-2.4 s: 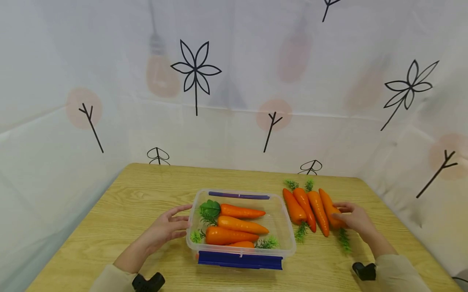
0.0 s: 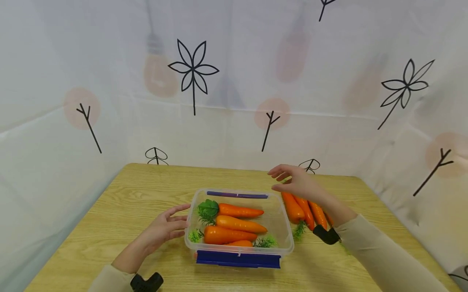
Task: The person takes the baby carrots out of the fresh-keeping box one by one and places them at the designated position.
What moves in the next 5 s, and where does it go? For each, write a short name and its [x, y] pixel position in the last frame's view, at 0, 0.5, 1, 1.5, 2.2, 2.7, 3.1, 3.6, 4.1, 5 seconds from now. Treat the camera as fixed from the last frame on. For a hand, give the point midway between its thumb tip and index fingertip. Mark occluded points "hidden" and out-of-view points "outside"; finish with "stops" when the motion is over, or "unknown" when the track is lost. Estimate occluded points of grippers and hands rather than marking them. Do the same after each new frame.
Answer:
carrot with broad green leaves: [238, 211] [238, 211] [238, 211] [237, 211] [238, 212] [237, 211] [239, 208] [241, 196] [255, 188] [287, 190]
right hand: [277, 182] [257, 188] [237, 197] [236, 211] [237, 210] [237, 209] [239, 204] [243, 192] [259, 185] [294, 185]

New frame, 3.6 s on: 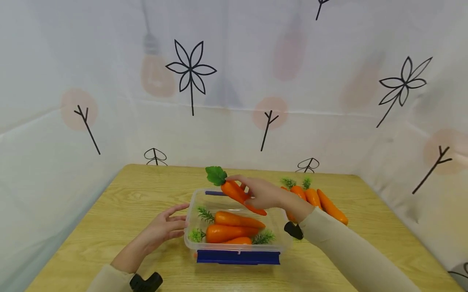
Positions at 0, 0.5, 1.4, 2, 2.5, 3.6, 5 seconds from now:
carrot with broad green leaves: [240, 195] [253, 188] [286, 189] [307, 194] [326, 196] [343, 204] [335, 207]
right hand: [242, 192] [257, 185] [292, 184] [317, 188] [337, 192] [352, 203] [342, 184]

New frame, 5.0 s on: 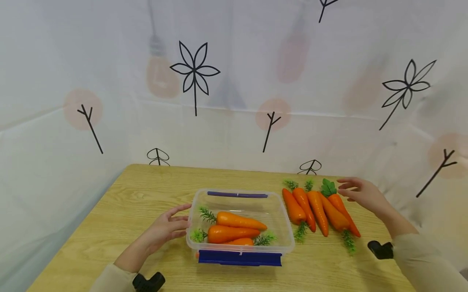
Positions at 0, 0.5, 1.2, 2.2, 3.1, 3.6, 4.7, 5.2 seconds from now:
light orange carrot with feathery top: [239, 221] [239, 221] [239, 221] [239, 221] [238, 221] [238, 211] [267, 197] [288, 199]
right hand: [345, 186] [319, 182] [281, 185] [238, 201] [230, 220] [230, 207] [269, 183] [292, 184]

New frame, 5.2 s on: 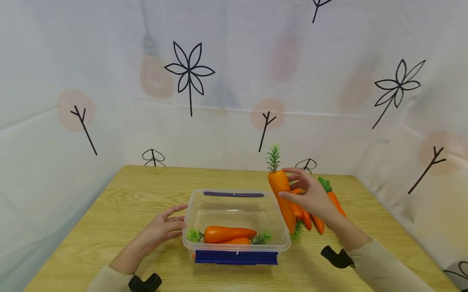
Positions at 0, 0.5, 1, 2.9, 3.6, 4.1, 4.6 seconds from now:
light orange carrot with feathery top: [284, 198] [303, 203] [328, 205] [350, 212] stops
right hand: [288, 183] [309, 188] [336, 192] [356, 202] [340, 178] [316, 174] [292, 175]

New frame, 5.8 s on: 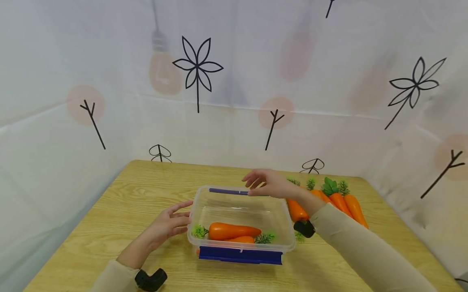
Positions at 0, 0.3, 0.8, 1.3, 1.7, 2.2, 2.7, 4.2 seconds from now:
deep orange carrot with feathery top: [233, 231] [233, 231] [233, 231] [232, 232] [236, 218] [236, 209] [246, 200] [304, 197]
right hand: [252, 188] [241, 200] [232, 217] [231, 228] [237, 217] [238, 207] [248, 197] [311, 189]

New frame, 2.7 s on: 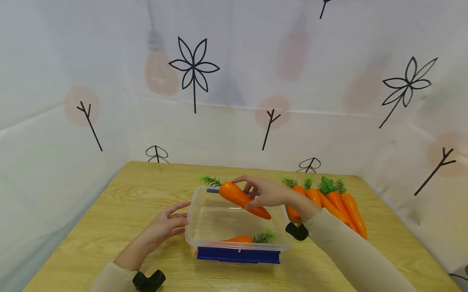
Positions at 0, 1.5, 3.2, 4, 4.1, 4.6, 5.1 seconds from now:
deep orange carrot with feathery top: [243, 199] [301, 196] [368, 207] [368, 212] [368, 214] stops
right hand: [245, 196] [307, 188] [372, 204] [377, 211] [377, 212] [377, 202] [355, 184]

